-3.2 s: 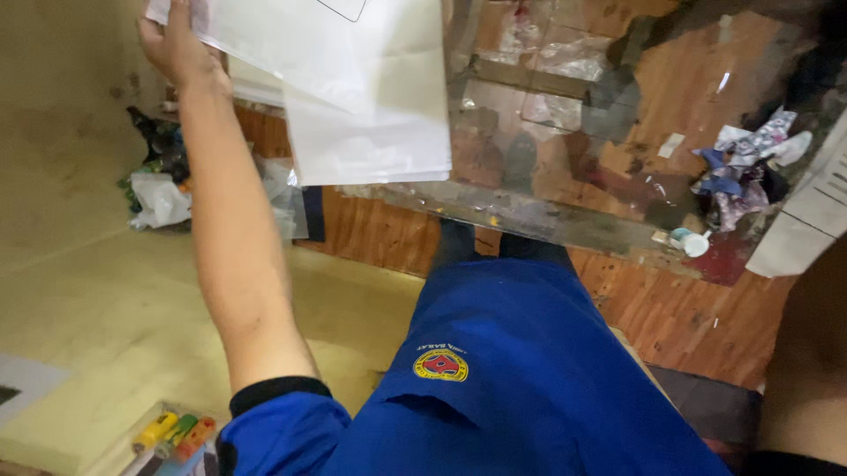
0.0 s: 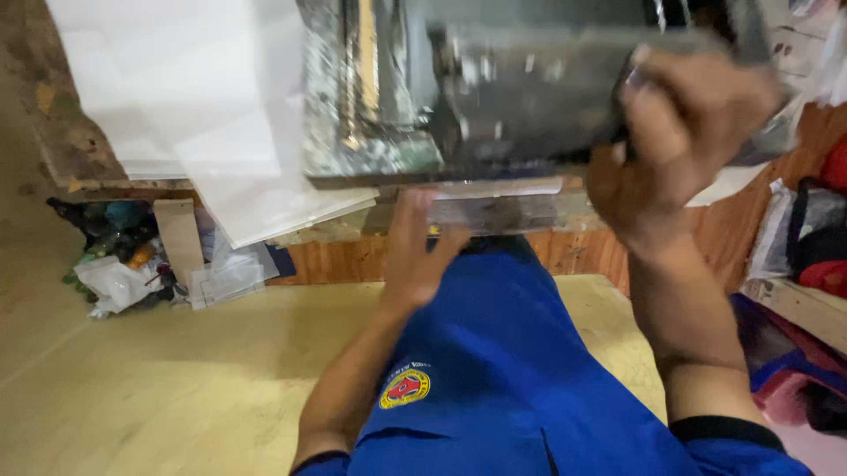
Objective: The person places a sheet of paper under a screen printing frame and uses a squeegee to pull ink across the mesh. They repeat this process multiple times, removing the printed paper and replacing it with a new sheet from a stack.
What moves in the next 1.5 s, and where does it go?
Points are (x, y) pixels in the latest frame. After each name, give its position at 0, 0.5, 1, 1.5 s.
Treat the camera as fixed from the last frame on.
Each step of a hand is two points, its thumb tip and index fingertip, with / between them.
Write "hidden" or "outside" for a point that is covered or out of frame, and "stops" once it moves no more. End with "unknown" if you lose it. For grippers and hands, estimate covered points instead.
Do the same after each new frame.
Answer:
screen printing frame: (529, 73) (477, 66) (475, 81) (483, 80)
ink-stained squeegee: (569, 99) outside (495, 82) (481, 153)
left hand: (462, 230)/(412, 194) (425, 219)/(415, 204) (426, 212)/(414, 203) (421, 197)/(417, 194)
right hand: (631, 132)/(638, 89) outside unknown

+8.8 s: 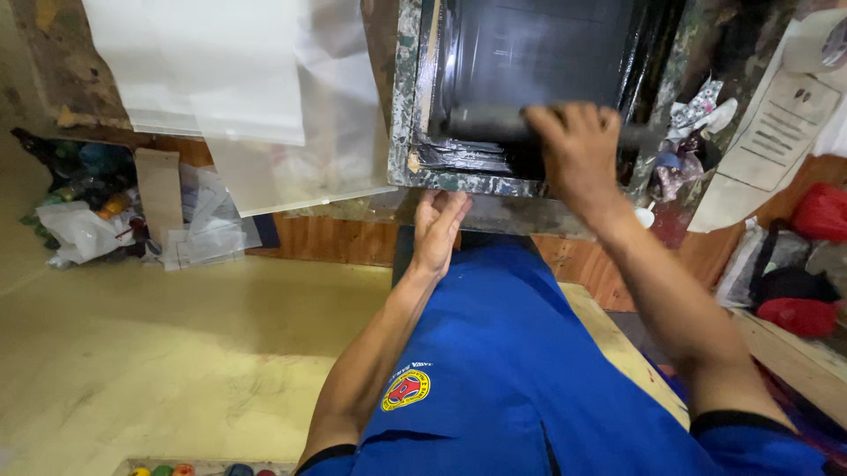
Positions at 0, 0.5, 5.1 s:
ink-stained squeegee: (536, 127) (528, 146) hidden
white paper sheet: (318, 165) (318, 165) (538, 110)
left hand: (461, 195)/(451, 184) (454, 183)/(447, 183) (569, 165)/(577, 109)
right hand: (545, 132)/(530, 116) (521, 157)/(514, 131) unknown

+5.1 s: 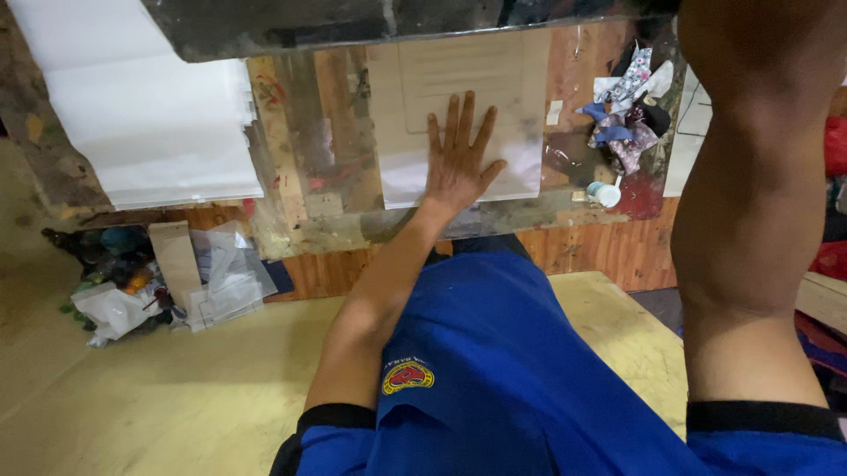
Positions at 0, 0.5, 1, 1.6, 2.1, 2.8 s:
screen printing frame: hidden hidden (478, 82) (444, 66) (436, 83) (447, 94)
ink-stained squeegee: hidden hidden (529, 89) outside (456, 58) (453, 161)
white paper sheet: (458, 119) (456, 127) (468, 193) hidden hidden hidden
left hand: (505, 162)/(494, 110) (509, 160)/(494, 107) (457, 235)/(424, 191) (409, 230)/(395, 213) (405, 227)/(392, 216) (401, 206)/(394, 206)

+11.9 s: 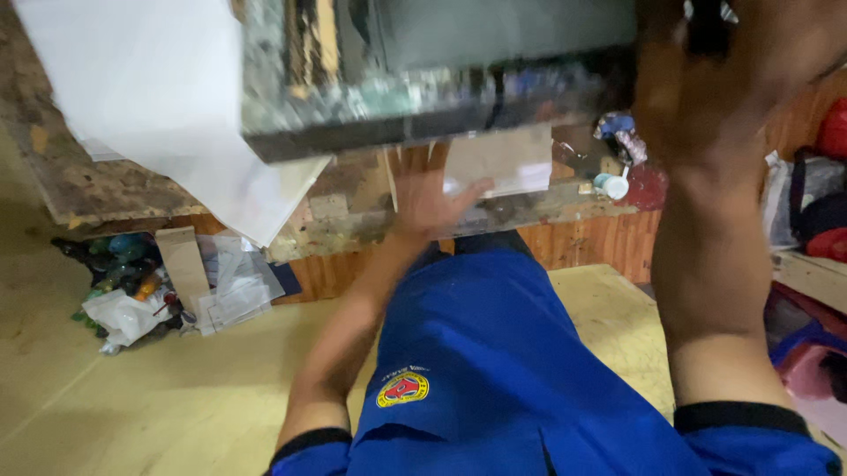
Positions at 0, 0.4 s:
left hand: (486, 186)/(453, 140) (427, 223)/(409, 204)

